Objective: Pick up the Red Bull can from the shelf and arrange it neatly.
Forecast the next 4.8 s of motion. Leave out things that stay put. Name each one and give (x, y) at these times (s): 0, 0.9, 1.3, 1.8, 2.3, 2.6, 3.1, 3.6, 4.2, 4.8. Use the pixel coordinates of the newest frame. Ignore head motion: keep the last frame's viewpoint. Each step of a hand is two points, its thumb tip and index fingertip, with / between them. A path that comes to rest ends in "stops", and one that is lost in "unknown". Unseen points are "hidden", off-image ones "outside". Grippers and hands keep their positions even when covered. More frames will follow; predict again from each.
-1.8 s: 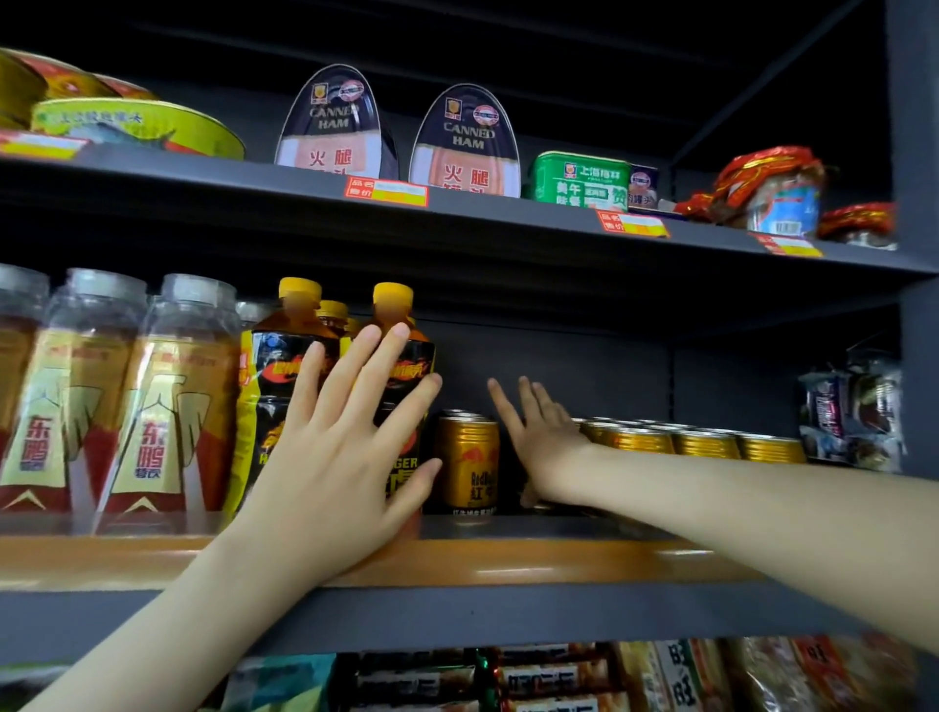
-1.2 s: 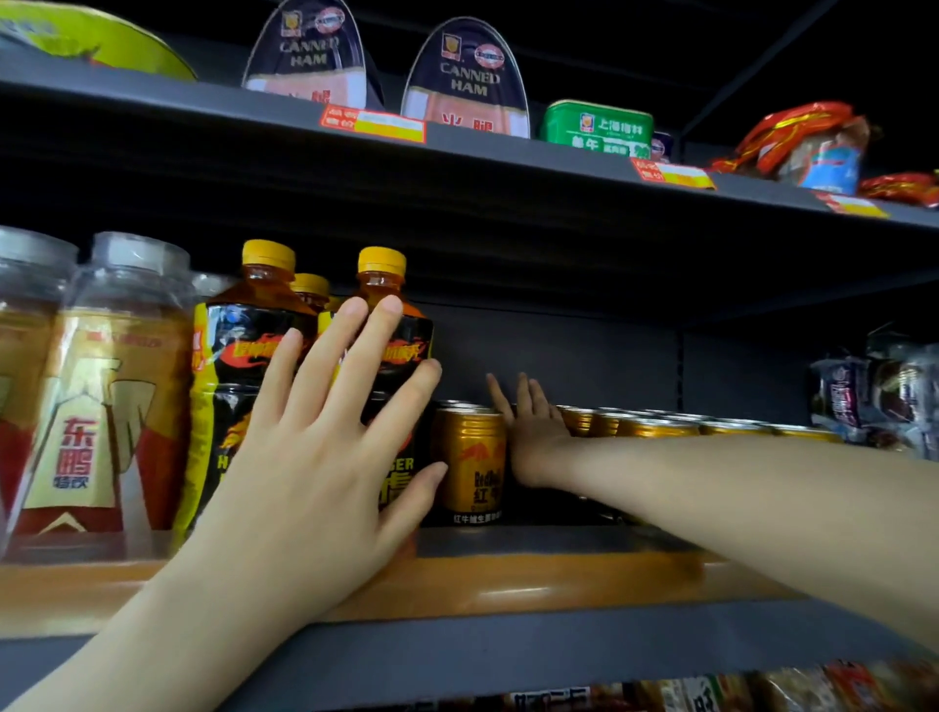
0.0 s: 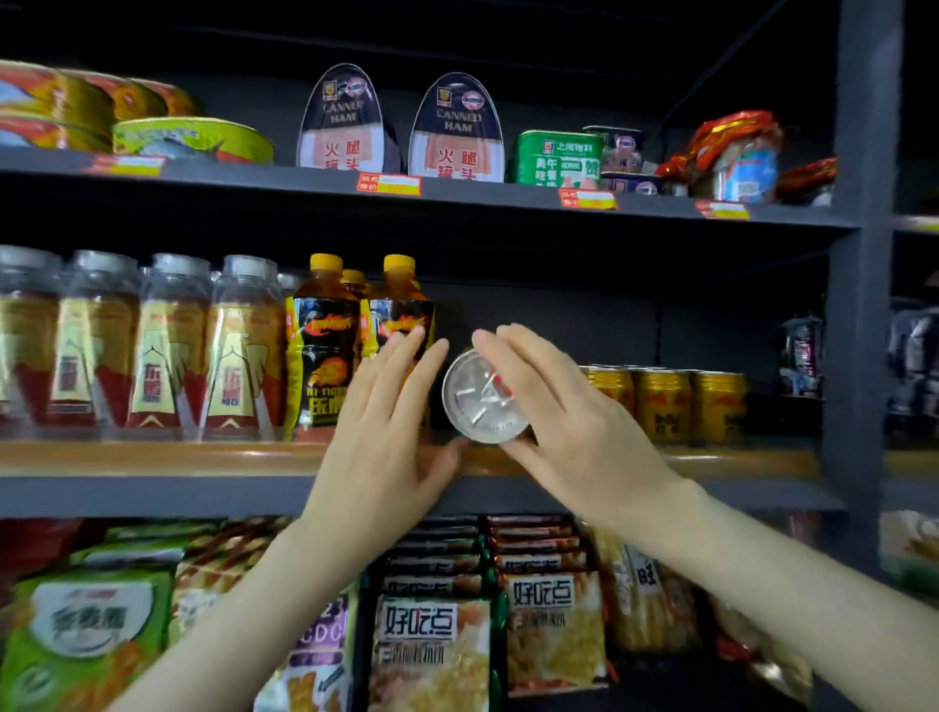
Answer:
gold Red Bull can: (491, 393) outside outside outside outside outside outside (617, 487) (534, 396) (525, 397)
left hand: (459, 435)/(441, 344) outside outside outside outside unknown
right hand: (496, 420)/(488, 330) outside outside outside outside outside outside (567, 481)/(560, 371) (496, 399)/(540, 392) (520, 419)/(493, 328)

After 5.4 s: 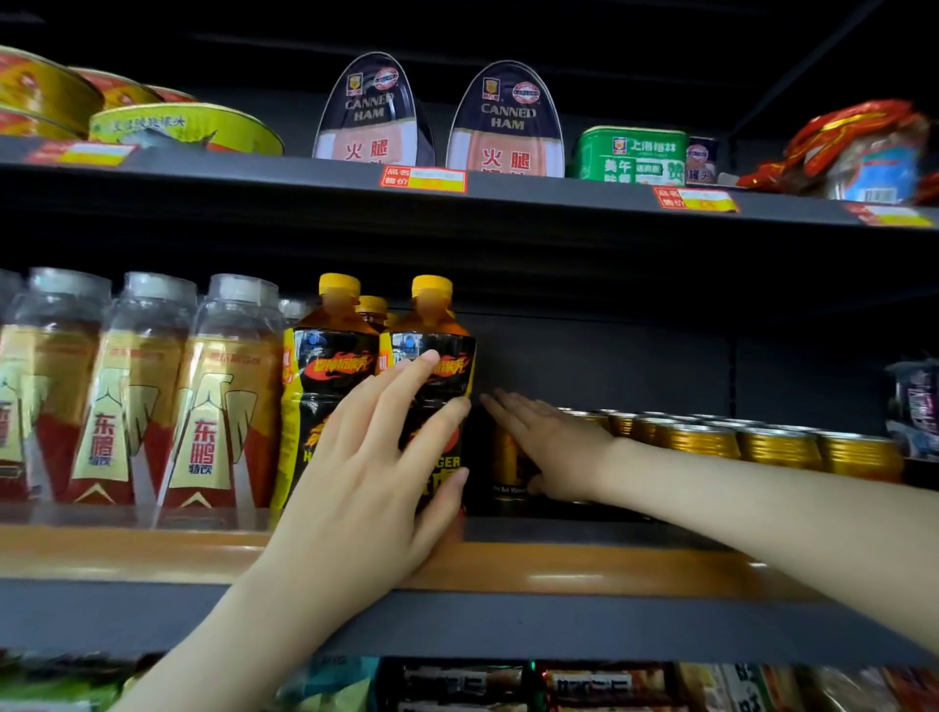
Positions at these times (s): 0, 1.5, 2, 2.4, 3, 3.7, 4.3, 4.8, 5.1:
gold Red Bull can: (509, 462) (520, 462) (523, 455) (512, 425) hidden hidden hidden hidden hidden
left hand: (453, 461)/(449, 402) (450, 457)/(448, 398) (448, 456)/(440, 396) (447, 458)/(445, 396) outside unknown
right hand: (528, 476)/(480, 385) (541, 474)/(470, 436) (501, 480)/(481, 377) (544, 445)/(474, 385) outside unknown

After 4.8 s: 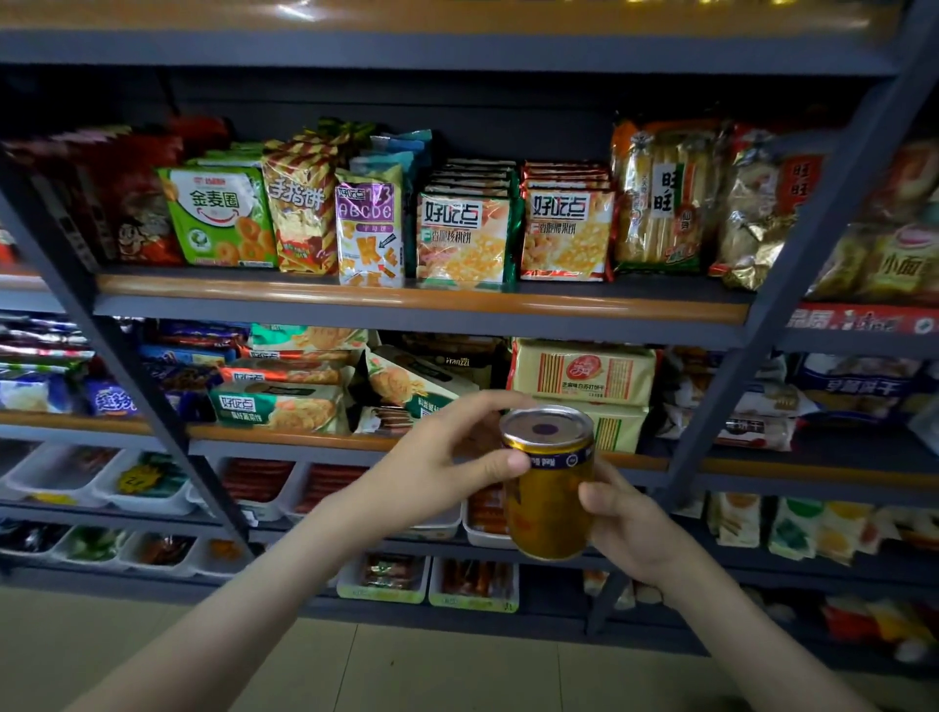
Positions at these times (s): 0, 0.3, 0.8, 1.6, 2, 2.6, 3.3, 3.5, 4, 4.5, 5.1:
gold Red Bull can: (547, 482) (573, 481) (775, 238) outside outside hidden hidden hidden hidden hidden hidden
gold Red Bull can: outside outside outside outside outside outside hidden hidden hidden outside (563, 346)
left hand: (542, 454)/(544, 396) (532, 452)/(567, 381) (715, 271)/(718, 197) outside outside outside outside outside outside outside (573, 383)/(549, 296)
right hand: (576, 504)/(522, 444) (587, 454)/(519, 416) (835, 226)/(745, 220) outside outside outside (496, 14)/outside (506, 27)/outside (497, 4)/outside outside (543, 397)/(548, 285)

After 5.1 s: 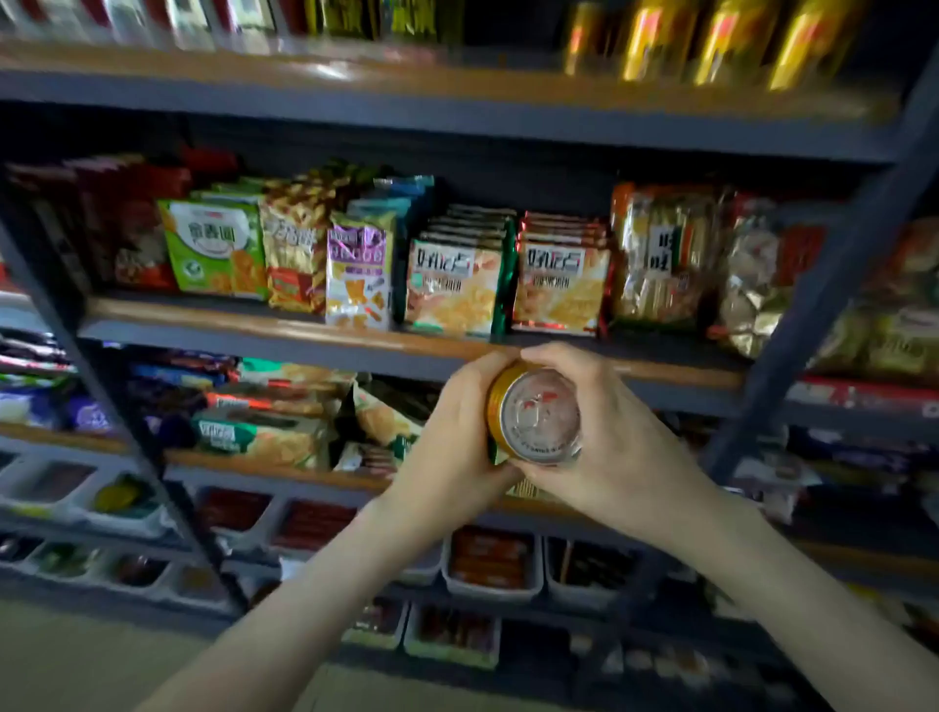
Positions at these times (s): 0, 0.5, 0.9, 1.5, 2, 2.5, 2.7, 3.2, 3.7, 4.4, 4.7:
gold Red Bull can: (534, 413) (554, 574) (491, 565) (477, 518) outside outside outside outside outside outside outside
left hand: (544, 451)/(524, 357) (554, 651)/(536, 515) (492, 643)/(468, 525) (459, 509)/(451, 489) (897, 314)/(881, 250) outside outside outside outside outside outside
right hand: (508, 468)/(515, 354) (537, 622)/(554, 514) (517, 532)/(497, 511) (473, 562)/(490, 492) outside outside outside outside outside outside outside

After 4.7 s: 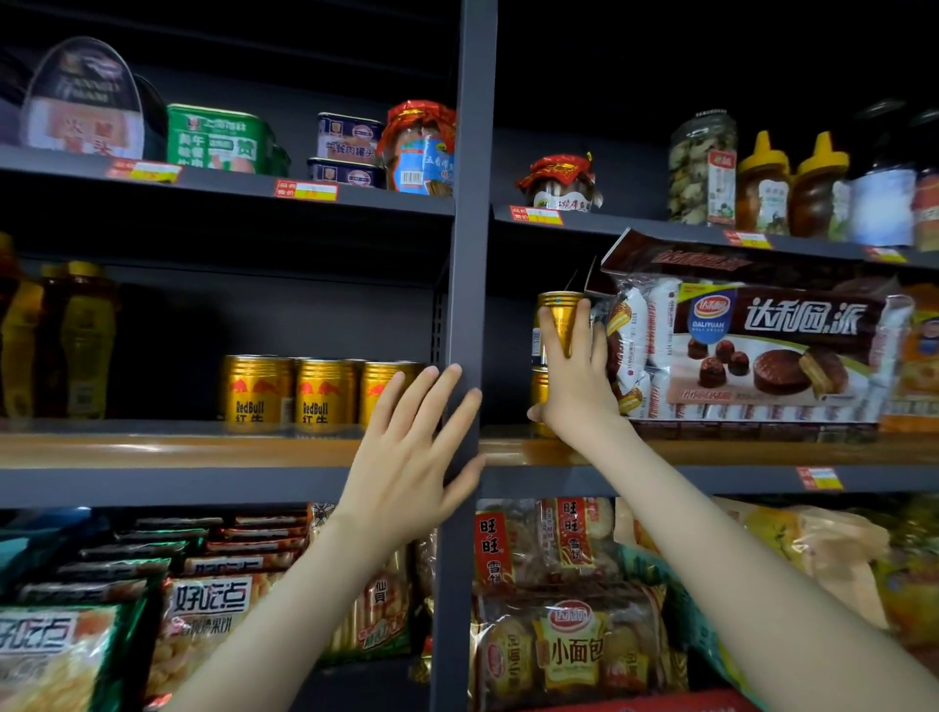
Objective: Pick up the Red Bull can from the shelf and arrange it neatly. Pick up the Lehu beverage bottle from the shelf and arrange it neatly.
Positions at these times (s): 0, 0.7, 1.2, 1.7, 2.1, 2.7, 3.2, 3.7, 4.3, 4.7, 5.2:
left hand: (477, 445)/(465, 385) outside outside outside outside unknown
right hand: (530, 404)/(550, 300) (47, 408)/(45, 308) outside outside outside outside unknown

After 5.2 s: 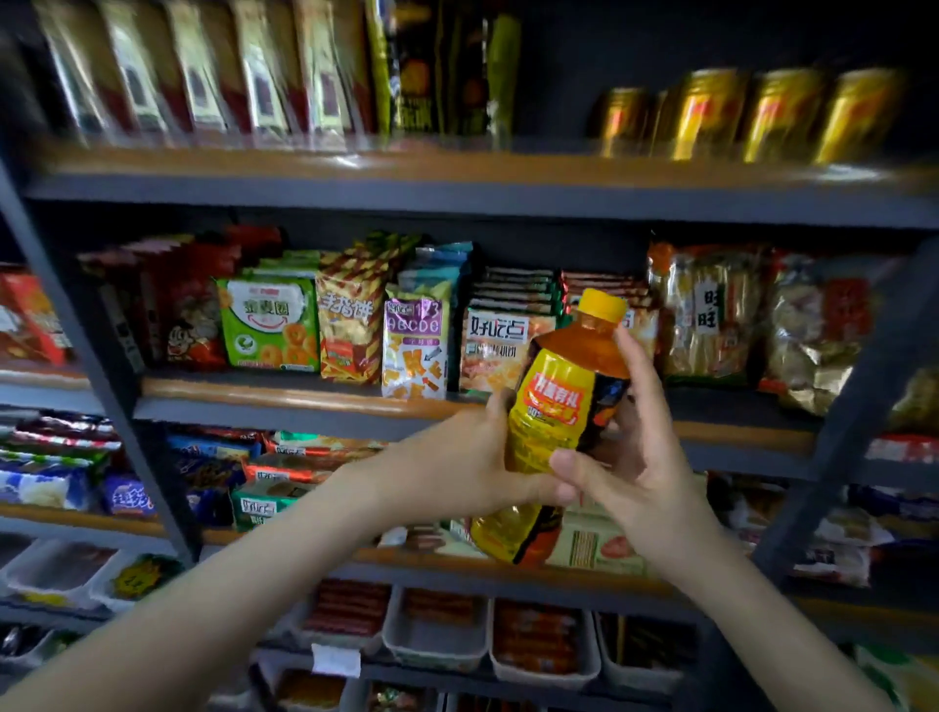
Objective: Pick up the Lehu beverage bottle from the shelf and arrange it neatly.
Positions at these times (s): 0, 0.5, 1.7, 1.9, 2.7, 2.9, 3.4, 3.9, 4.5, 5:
yellow-capped Lehu bottle: (558, 426) outside (547, 87) (543, 91) (547, 99) (531, 90) (531, 90) (531, 90) hidden hidden
yellow-capped Lehu bottle: (487, 73) (487, 73) (487, 73) (487, 73) (487, 73) (487, 73) (493, 66) outside (498, 670) outside
left hand: (582, 491)/(540, 407) (452, 112)/(446, 61) (443, 88)/(444, 47) (442, 88)/(443, 47) (440, 87)/(443, 47) (428, 58)/(429, 17) (425, 77)/(424, 21) (459, 148)/(454, 64) outside/(462, 614) outside
right hand: (550, 454)/(616, 323) (587, 50)/outside (531, 150)/(552, 2) (528, 148)/(527, 18) (542, 63)/outside (476, 41)/outside (489, 94)/outside (538, 75)/outside outside/(480, 694) outside/(448, 676)

